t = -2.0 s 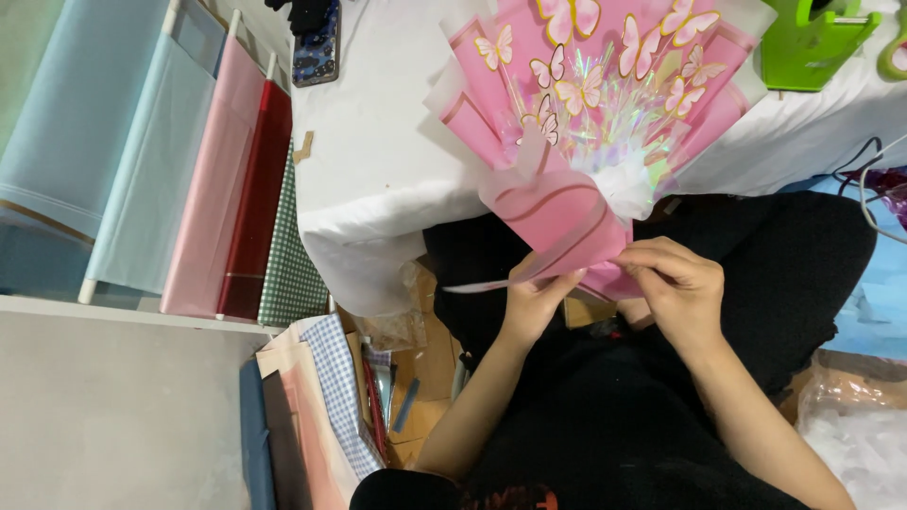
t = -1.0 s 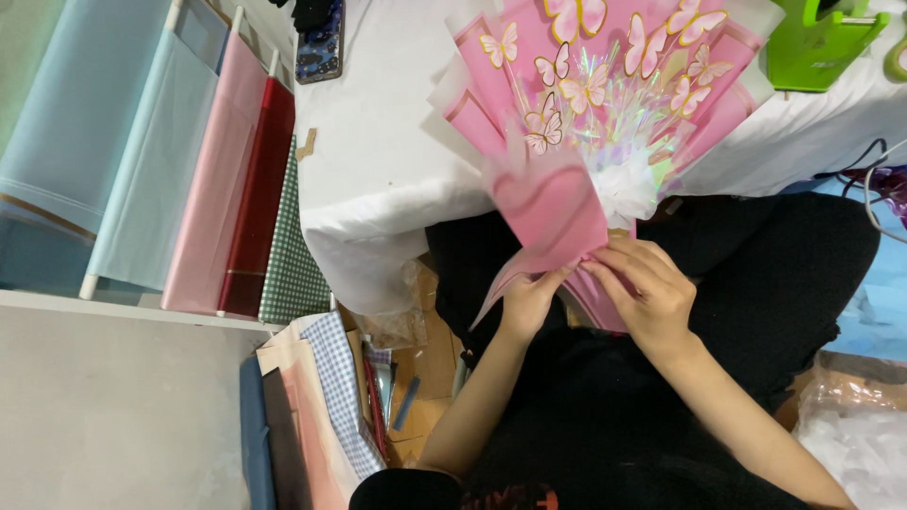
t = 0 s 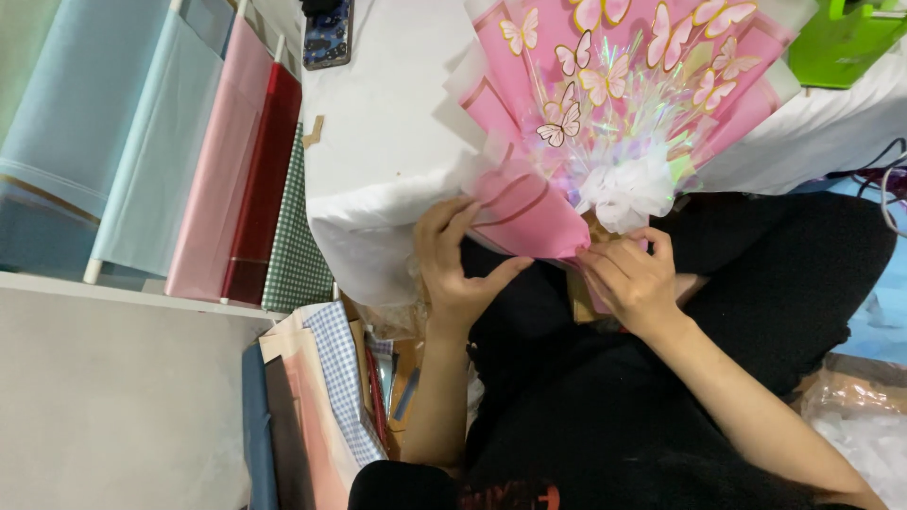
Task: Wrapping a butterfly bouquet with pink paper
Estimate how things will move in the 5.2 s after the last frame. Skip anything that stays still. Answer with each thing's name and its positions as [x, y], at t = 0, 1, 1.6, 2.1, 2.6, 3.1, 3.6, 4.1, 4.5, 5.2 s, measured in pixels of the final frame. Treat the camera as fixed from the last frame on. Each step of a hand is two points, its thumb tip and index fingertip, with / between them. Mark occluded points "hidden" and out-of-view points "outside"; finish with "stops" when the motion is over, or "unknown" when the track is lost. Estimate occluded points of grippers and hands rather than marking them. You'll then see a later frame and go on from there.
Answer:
pink wrapping paper sheet: [527, 213] [525, 236] [511, 248] [535, 203] [535, 187] [535, 189] [518, 191] [526, 187] [515, 195] [500, 186]
left hand: [538, 257]/[474, 205] [584, 285]/[556, 254] [518, 291]/[513, 269] [523, 274]/[511, 248] [518, 242]/[494, 230] [516, 218]/[486, 210] [563, 240]/[557, 234] [563, 239]/[559, 229] [563, 242]/[552, 235] [535, 232]/[524, 228]
right hand: [581, 257]/[579, 255] [591, 258]/[593, 255] [584, 266]/[582, 263] [584, 236]/[584, 233] [579, 233]/[577, 232] [573, 232]/[575, 236] [569, 228]/[568, 228] [565, 227]/[583, 226] [568, 265]/[596, 212] [539, 294]/[578, 201]

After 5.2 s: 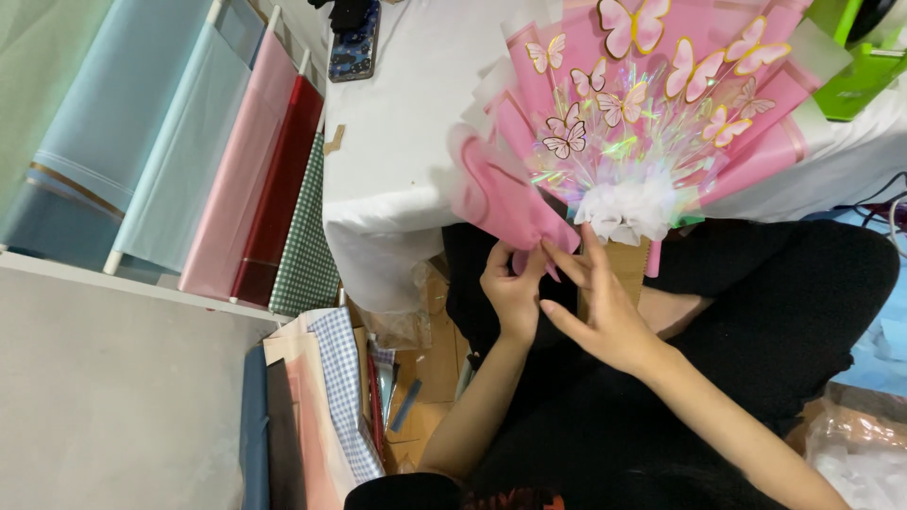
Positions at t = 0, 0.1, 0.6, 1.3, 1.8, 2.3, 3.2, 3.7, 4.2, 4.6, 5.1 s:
pink butterfly bouquet: [641, 116] [641, 116] [638, 115] [777, 182] [765, 169] [740, 153] [775, 141] [815, 133] [650, 281] [626, 289] [619, 286]
pink wrapping paper sheet: [510, 201] [494, 197] [468, 165] [669, 157] [653, 149] [605, 141] [628, 105] [668, 72] [636, 202] [623, 222] [612, 229]
left hand: [542, 248]/[531, 244] [527, 241]/[521, 237] [490, 226]/[484, 230] [637, 236]/[633, 236] [634, 236]/[628, 233] [661, 260]/[622, 227] [707, 254]/[647, 188] [697, 239]/[660, 165] [571, 271]/[570, 239] [565, 289]/[569, 249] [560, 297]/[567, 259]
right hand: [544, 307]/[585, 219] [614, 285]/[615, 259] [626, 240]/[640, 239] [662, 288]/[670, 298] [655, 263]/[670, 272] [657, 266]/[667, 273] [661, 251]/[682, 231] [656, 258]/[699, 215] [836, 278]/[824, 269] [681, 241]/[702, 207] [688, 245]/[690, 268]

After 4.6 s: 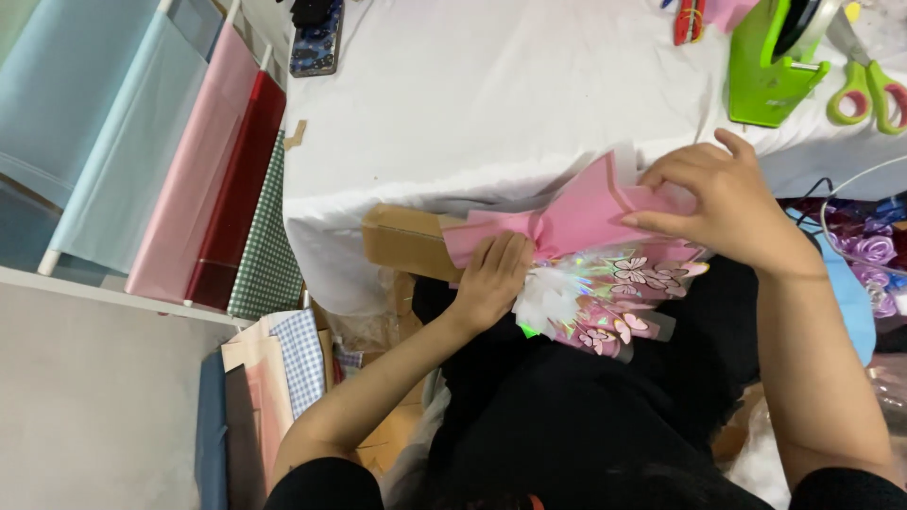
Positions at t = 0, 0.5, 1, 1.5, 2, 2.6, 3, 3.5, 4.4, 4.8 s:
pink butterfly bouquet: [581, 276] [577, 276] [579, 279] [578, 276] [572, 262] [516, 210] [523, 246] [520, 235] [519, 242] [516, 248]
pink wrapping paper sheet: [578, 213] [569, 220] [577, 221] [570, 216] [554, 202] [434, 171] [463, 190] [458, 178] [467, 190] [472, 192]
left hand: [526, 278]/[529, 239] [521, 288]/[528, 250] [520, 278]/[529, 248] [523, 282]/[525, 250] [524, 280]/[511, 243] [476, 260]/[433, 223] [458, 276]/[444, 242] [479, 273]/[444, 237] [461, 266]/[446, 243] [450, 267]/[449, 242]
right hand: [630, 228]/[649, 197] [636, 231]/[639, 254] [672, 227]/[652, 205] [675, 198]/[644, 168] [701, 169]/[702, 140] [716, 256]/[718, 240] [496, 140]/[514, 145] [475, 117]/[486, 115] [510, 169]/[527, 162] [508, 205]/[513, 212]

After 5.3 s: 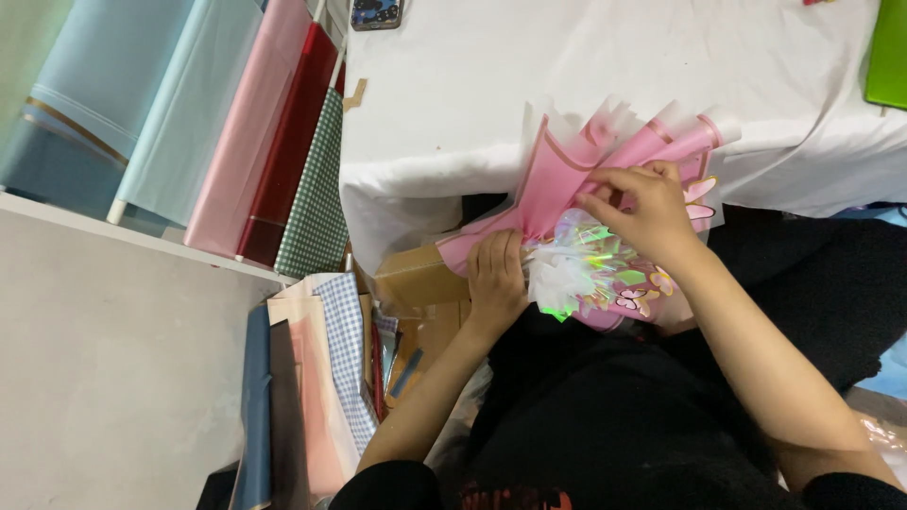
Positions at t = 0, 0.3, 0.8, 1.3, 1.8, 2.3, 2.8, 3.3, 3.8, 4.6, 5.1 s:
pink butterfly bouquet: [592, 241] [593, 244] [592, 248] [595, 250] [603, 245] [604, 248] [605, 245] [601, 239] [599, 238] [785, 120] [808, 159]
pink wrapping paper sheet: [556, 178] [559, 182] [558, 183] [560, 183] [562, 183] [568, 189] [559, 187] [551, 178] [542, 178] [576, 52] [643, 90]
left hand: [514, 260]/[520, 231] [516, 262]/[520, 233] [515, 261]/[517, 235] [515, 262]/[523, 236] [529, 265]/[522, 237] [524, 262]/[522, 239] [517, 260]/[519, 242] [520, 254]/[514, 239] [528, 260]/[513, 238] [688, 233]/[620, 161] [749, 249]/[690, 203]
right hand: [577, 200]/[585, 181] [586, 206]/[589, 207] [575, 208]/[581, 201] [597, 212]/[609, 214] [679, 110]/[693, 116] [644, 135]/[649, 121] [666, 94]/[674, 98] [602, 141]/[618, 97] [592, 120]/[614, 124] [744, 337]/[753, 332] [682, 260]/[693, 254]

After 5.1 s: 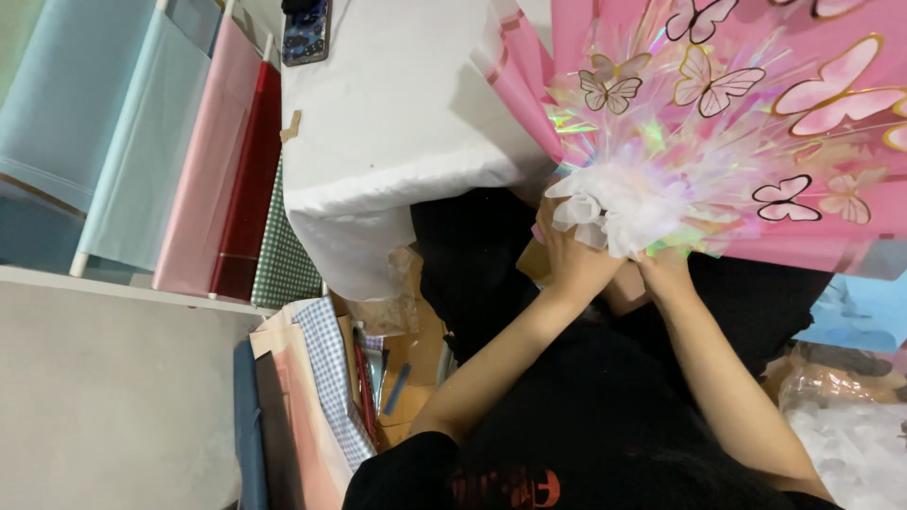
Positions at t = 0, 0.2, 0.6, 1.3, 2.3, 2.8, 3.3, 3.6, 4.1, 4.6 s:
pink butterfly bouquet: [680, 127] [664, 92] [590, 16] [625, 36] [623, 91] stops
pink wrapping paper sheet: [522, 85] [504, 87] [474, 82] [559, 83] [536, 186] [536, 203] [558, 206] [550, 202] [558, 189] [552, 196]
left hand: [641, 215]/[582, 181] [631, 230]/[569, 173] [592, 175]/[536, 142] [589, 141]/[547, 120] [568, 240]/[553, 214] [569, 244]/[550, 212] [575, 254]/[549, 223] [576, 255]/[547, 216] [560, 243]/[556, 226] [561, 242]/[553, 220]
right hand: [611, 237]/[624, 231] [621, 214]/[637, 208] [625, 160]/[650, 150] [630, 134]/[668, 119] [570, 239]/[576, 227] [580, 249]/[581, 241] [573, 250]/[577, 247] [581, 242]/[579, 236] [586, 240]/[582, 240] [577, 247]/[583, 232]

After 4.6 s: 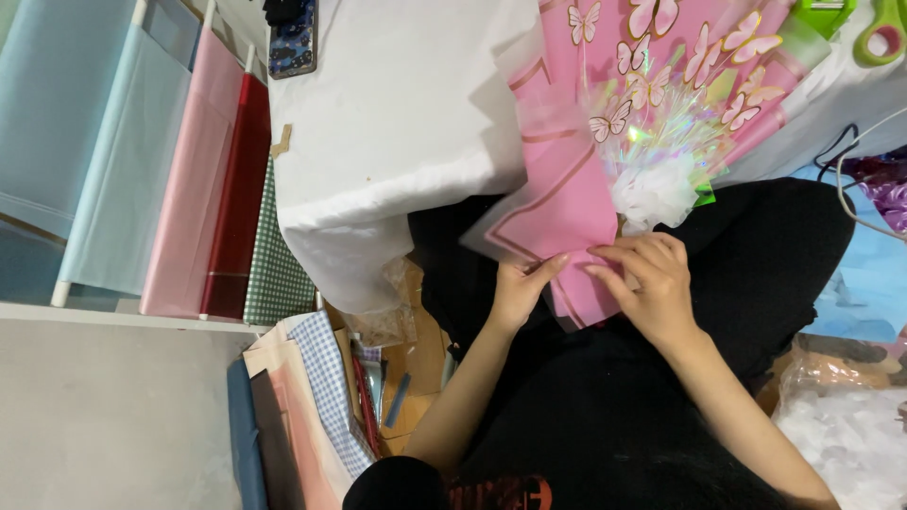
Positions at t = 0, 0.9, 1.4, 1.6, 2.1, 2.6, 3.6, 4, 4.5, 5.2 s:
pink butterfly bouquet: [656, 113] [656, 113] [656, 113] [656, 113] [656, 113] [656, 113] [656, 113] [656, 113] [672, 137] [566, 94]
pink wrapping paper sheet: [560, 213] [545, 218] [544, 221] [547, 212] [534, 210] [524, 216] [563, 206] [552, 191] [572, 177] [528, 168]
left hand: [569, 258]/[559, 236] [562, 263]/[558, 249] [566, 276]/[554, 240] [503, 253]/[460, 207] [535, 293]/[518, 248] [540, 268]/[509, 274] [542, 258]/[543, 230] [572, 226]/[562, 205] [599, 217]/[594, 195] [537, 213]/[516, 193]
right hand: [590, 266]/[596, 251] [576, 263]/[586, 264] [580, 259]/[588, 260] [587, 256]/[591, 256] [572, 261]/[574, 261] [575, 258]/[576, 261] [590, 255]/[593, 257] [585, 245]/[588, 247] [611, 237]/[600, 231] [579, 223]/[577, 222]

